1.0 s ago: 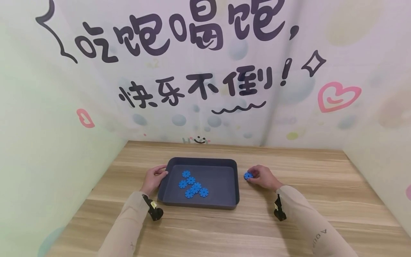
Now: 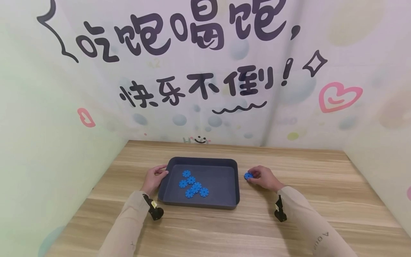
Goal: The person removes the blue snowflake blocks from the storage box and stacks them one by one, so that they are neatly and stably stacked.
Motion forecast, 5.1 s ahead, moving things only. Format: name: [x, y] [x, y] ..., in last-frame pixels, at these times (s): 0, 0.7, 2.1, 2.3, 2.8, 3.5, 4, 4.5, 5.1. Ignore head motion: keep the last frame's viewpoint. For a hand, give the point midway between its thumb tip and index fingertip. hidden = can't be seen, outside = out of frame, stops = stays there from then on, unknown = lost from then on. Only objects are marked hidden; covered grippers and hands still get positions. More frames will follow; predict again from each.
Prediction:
blue snowflake block: [187, 173] [187, 173] [187, 173] [187, 173] [186, 174] [190, 174] [198, 174] [205, 175] [206, 176]
blue snowflake block: [191, 180] [191, 180] [191, 180] [191, 180] [191, 180] [194, 181] [203, 183] stops
right hand: [248, 176] [240, 167] [189, 169] [188, 171] [184, 173] [188, 173] [197, 173] [205, 175] [206, 176]

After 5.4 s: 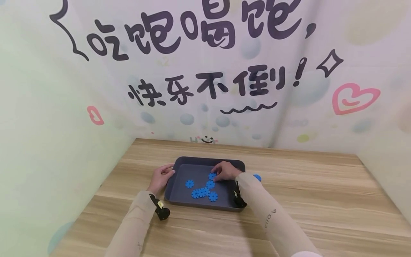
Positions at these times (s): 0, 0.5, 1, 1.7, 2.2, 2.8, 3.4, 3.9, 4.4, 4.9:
blue snowflake block: [213, 176] [214, 172] [221, 169] [246, 171] [256, 175] stops
right hand: [212, 176] [213, 173] [220, 169] [246, 171] [255, 176] [257, 178] [256, 178] [256, 176] [244, 167] [217, 161]

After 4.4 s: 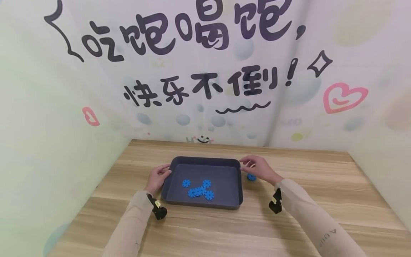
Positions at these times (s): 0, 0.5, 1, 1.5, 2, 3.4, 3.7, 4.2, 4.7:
blue snowflake block: [206, 183] [206, 183] [206, 183] [206, 183] [206, 183] [207, 177] [207, 177] [208, 176] [208, 163]
right hand: [239, 165] [213, 160] [205, 165] [204, 174] [204, 183] [206, 177] [206, 177] [207, 176] [208, 164]

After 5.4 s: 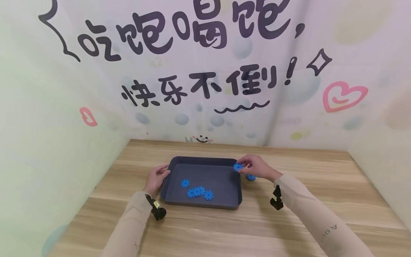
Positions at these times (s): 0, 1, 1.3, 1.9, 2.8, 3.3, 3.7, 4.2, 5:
blue snowflake block: [238, 167] [251, 174] [251, 174] [251, 175] hidden hidden [250, 175] stops
right hand: [237, 167] [251, 175] [250, 175] [250, 175] [228, 164] [204, 160] [196, 164] [187, 174] [185, 179]

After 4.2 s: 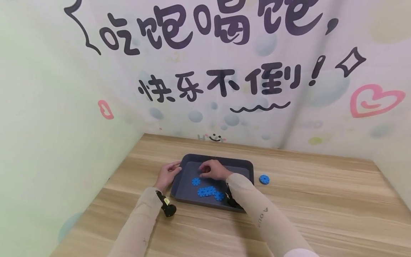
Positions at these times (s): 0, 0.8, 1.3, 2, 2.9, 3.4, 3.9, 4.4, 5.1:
blue snowflake block: [196, 181] [198, 179] [205, 173] [208, 173] [210, 174] [211, 171] [225, 171] [249, 171] [266, 176]
right hand: [199, 173] [197, 178] [205, 173] [207, 173] [209, 174] [211, 171] [225, 172] [249, 170] [266, 176]

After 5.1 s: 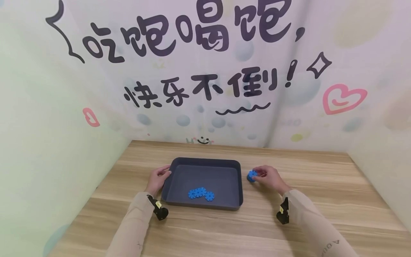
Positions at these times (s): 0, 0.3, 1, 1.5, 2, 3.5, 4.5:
right hand: [252, 174] [252, 175] [251, 175] [251, 176] [252, 175] [209, 159] [199, 180]

